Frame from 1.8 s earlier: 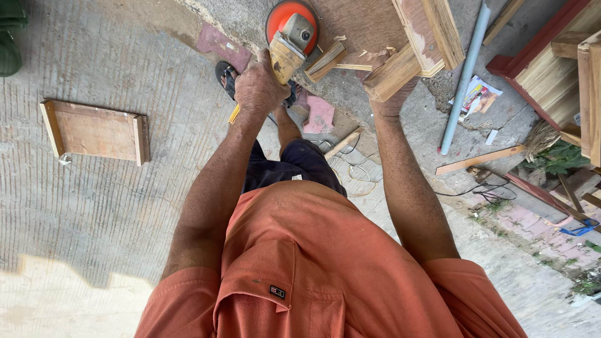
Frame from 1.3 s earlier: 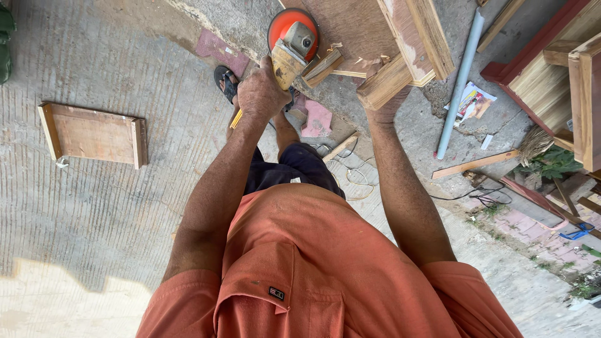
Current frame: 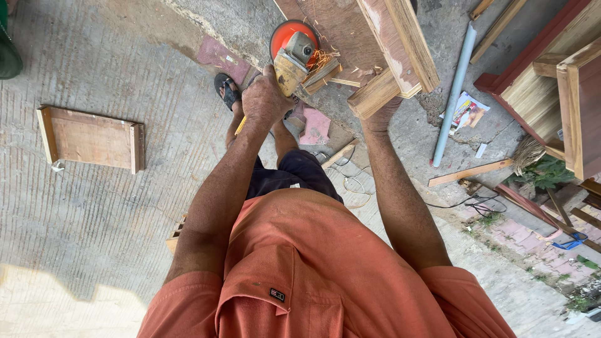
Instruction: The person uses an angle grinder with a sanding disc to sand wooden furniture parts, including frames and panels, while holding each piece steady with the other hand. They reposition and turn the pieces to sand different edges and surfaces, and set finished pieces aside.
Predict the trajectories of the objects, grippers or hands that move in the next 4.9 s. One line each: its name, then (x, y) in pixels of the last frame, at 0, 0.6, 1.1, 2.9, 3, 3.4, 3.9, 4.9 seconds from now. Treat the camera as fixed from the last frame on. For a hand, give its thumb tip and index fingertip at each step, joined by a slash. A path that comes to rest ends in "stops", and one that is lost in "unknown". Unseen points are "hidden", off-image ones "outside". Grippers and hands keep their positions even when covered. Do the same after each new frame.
angle grinder with orange disc: (293, 60) (290, 57) (287, 56) (216, 89) (212, 89) (210, 97) (231, 94) (272, 82)
small wooden table with lettering: (362, 45) (360, 43) (357, 40) hidden hidden (384, 64) (367, 83) (356, 80)
left hand: (291, 104)/(272, 70) (289, 104)/(269, 67) (286, 102)/(266, 65) (223, 134)/(194, 104) (220, 134)/(191, 104) (211, 141)/(184, 109) (224, 134)/(203, 102) (265, 119)/(242, 80)
right hand: (357, 68)/(386, 54) (352, 70)/(387, 53) (345, 73)/(380, 54) unknown

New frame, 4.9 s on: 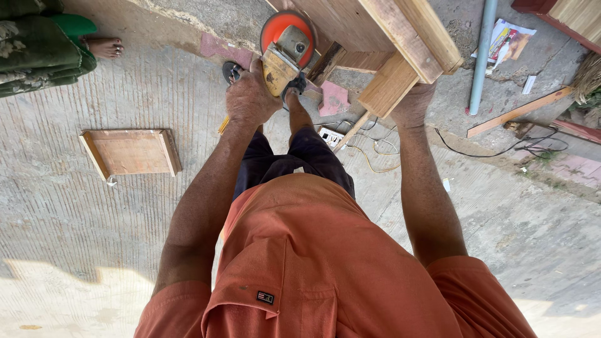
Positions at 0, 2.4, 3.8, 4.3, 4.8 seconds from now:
angle grinder with orange disc: (285, 56) (230, 85) (257, 24) (258, 26) (260, 57)
small wooden table with lettering: (376, 33) hidden (350, 26) stops
left hand: (285, 98)/(255, 62) (239, 129)/(207, 102) (262, 76)/(235, 40) (262, 79)/(234, 45) (260, 102)/(236, 71)

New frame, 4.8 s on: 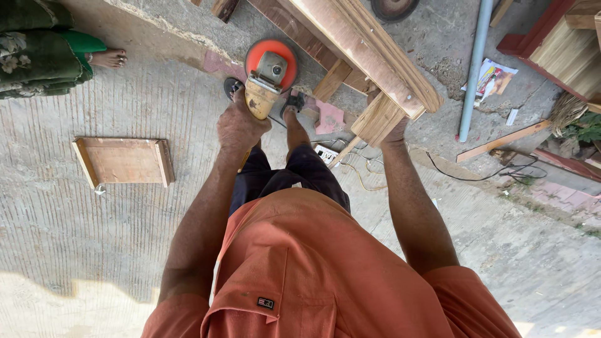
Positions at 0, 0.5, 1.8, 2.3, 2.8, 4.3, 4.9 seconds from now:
angle grinder with orange disc: (267, 80) (257, 90) (253, 113) (285, 108) (248, 105) (166, 119) (166, 126)
small wooden table with lettering: (355, 54) (335, 57) (395, 60) (377, 50) outside outside outside
left hand: (264, 122)/(242, 92) (257, 131)/(235, 106) (253, 153)/(229, 123) (273, 148)/(259, 109) (253, 146)/(227, 120) (193, 153)/(162, 141) (193, 157)/(160, 145)
right hand: (419, 89)/(389, 77) (355, 91)/(416, 3) (419, 90)/(443, 85) (413, 82)/(428, 80) outside unknown

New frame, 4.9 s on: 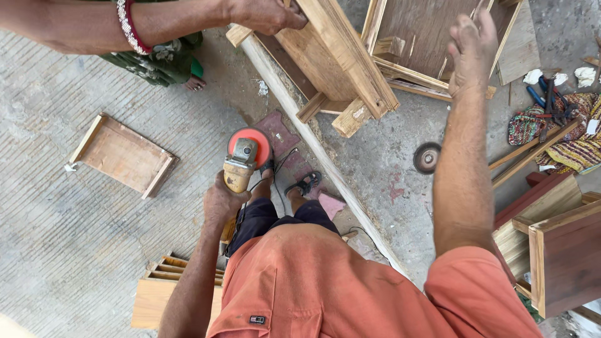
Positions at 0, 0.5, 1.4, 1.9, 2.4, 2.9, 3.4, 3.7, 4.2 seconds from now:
angle grinder with orange disc: (242, 161) (248, 164) (290, 179) (307, 168) (312, 160) (317, 157) (320, 155) (320, 152) (324, 157)
small wooden table with thick legs: (319, 58) (321, 67) (392, 183) (391, 183) (389, 184) (388, 185) (389, 179) stops
left hand: (247, 193)/(224, 171) (252, 197)/(229, 175) (278, 212)/(269, 183) (297, 192)/(289, 162) (306, 182)/(298, 153) (309, 182)/(301, 154) (314, 182)/(304, 156) (315, 181)/(303, 156) (315, 190)/(305, 160)
right hand: (458, 27)/(468, 18) (349, 55)/(366, 30) (418, 187)/(433, 171) unknown

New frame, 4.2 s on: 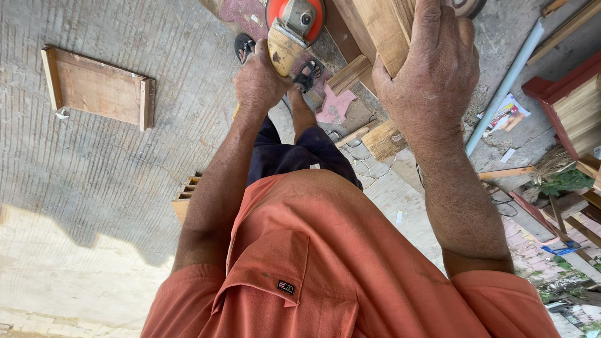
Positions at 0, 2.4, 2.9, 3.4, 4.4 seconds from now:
angle grinder with orange disc: (291, 30) (249, 61) (253, 66) (252, 77) (318, 31)
small wooden table with thick legs: (376, 45) (400, 1) hidden hidden (428, 62)
left hand: (290, 84)/(266, 42) (253, 104)/(226, 76) (256, 112)/(231, 83) (255, 121)/(230, 89) (306, 77)/(289, 30)
right hand: (390, 66)/outside outside unknown

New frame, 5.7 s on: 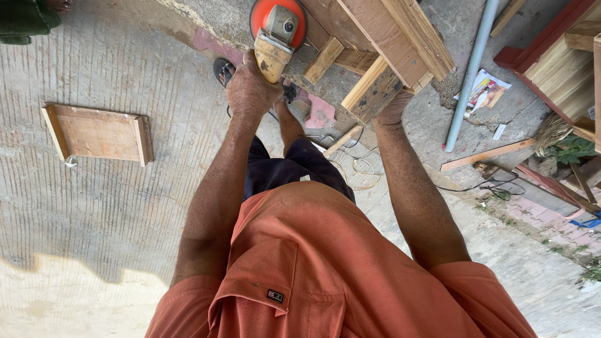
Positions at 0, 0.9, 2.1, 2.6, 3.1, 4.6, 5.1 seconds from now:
angle grinder with orange disc: (277, 38) (278, 37) (253, 67) (253, 82) (232, 90) (280, 99) (284, 81)
small wooden table with thick legs: (380, 45) (379, 40) (357, 4) hidden hidden (376, 56) (366, 61)
left hand: (280, 86)/(251, 48) (289, 85)/(254, 48) (262, 112)/(231, 85) (257, 125)/(233, 97) (237, 134)/(210, 99) (271, 142)/(253, 106) (277, 123)/(258, 92)
right hand: (406, 58)/(407, 39) (387, 56)/(395, 39) (435, 63)/(454, 3) unknown

